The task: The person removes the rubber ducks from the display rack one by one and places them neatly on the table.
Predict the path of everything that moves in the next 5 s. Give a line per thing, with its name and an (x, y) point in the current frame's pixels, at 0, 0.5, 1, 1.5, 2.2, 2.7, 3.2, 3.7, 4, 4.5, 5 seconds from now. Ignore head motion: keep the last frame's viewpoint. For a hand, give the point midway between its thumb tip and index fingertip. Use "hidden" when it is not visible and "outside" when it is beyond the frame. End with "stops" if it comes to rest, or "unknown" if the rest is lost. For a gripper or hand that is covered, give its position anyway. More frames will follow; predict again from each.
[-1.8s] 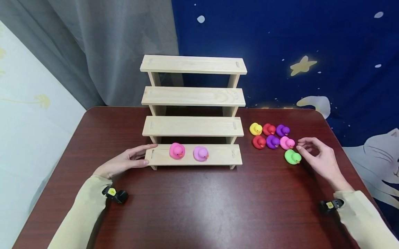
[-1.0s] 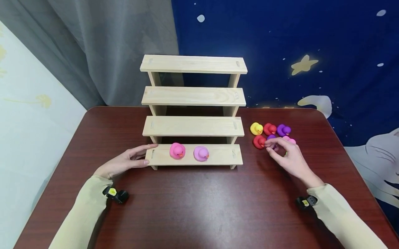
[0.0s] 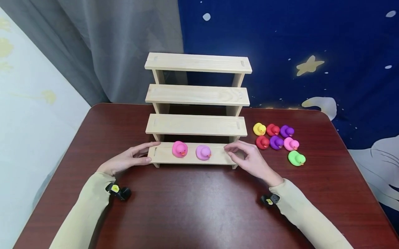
light purple rubber duck: (204, 153) (204, 153) (201, 152) (200, 154) (206, 155) (218, 154) (231, 154) (245, 155) (251, 156) (260, 157) (273, 154)
right hand: (224, 152) (211, 153) (204, 149) (199, 154) (206, 157) (218, 156) (232, 156) (247, 158) (252, 159) (263, 159) (276, 157)

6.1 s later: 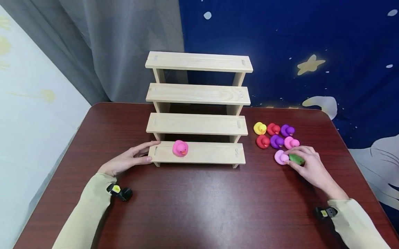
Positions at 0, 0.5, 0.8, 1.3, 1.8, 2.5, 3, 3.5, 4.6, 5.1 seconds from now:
right hand: (283, 159) (283, 158) (284, 157) (285, 150) (273, 146) (254, 144) (239, 147) (228, 150) (193, 147) (181, 145)

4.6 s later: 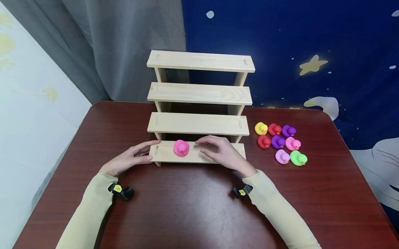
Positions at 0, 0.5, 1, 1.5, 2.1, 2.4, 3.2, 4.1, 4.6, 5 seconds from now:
hot pink rubber duck: (181, 148) (181, 148) (181, 148) (182, 148) (188, 150) (192, 152) (206, 151) (224, 152) (236, 153) (248, 154)
right hand: (194, 147) (182, 145) (177, 147) (179, 148) (186, 150) (189, 151) (204, 150) (225, 151) (238, 153) (249, 155)

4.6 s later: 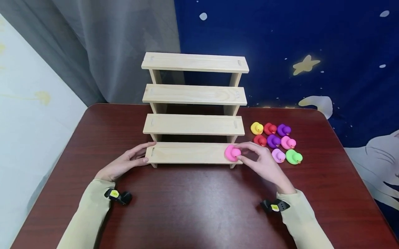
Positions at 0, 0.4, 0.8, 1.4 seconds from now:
hot pink rubber duck: (233, 153) (244, 154) (253, 154) (262, 156)
right hand: (233, 153) (245, 154) (255, 154) (263, 157)

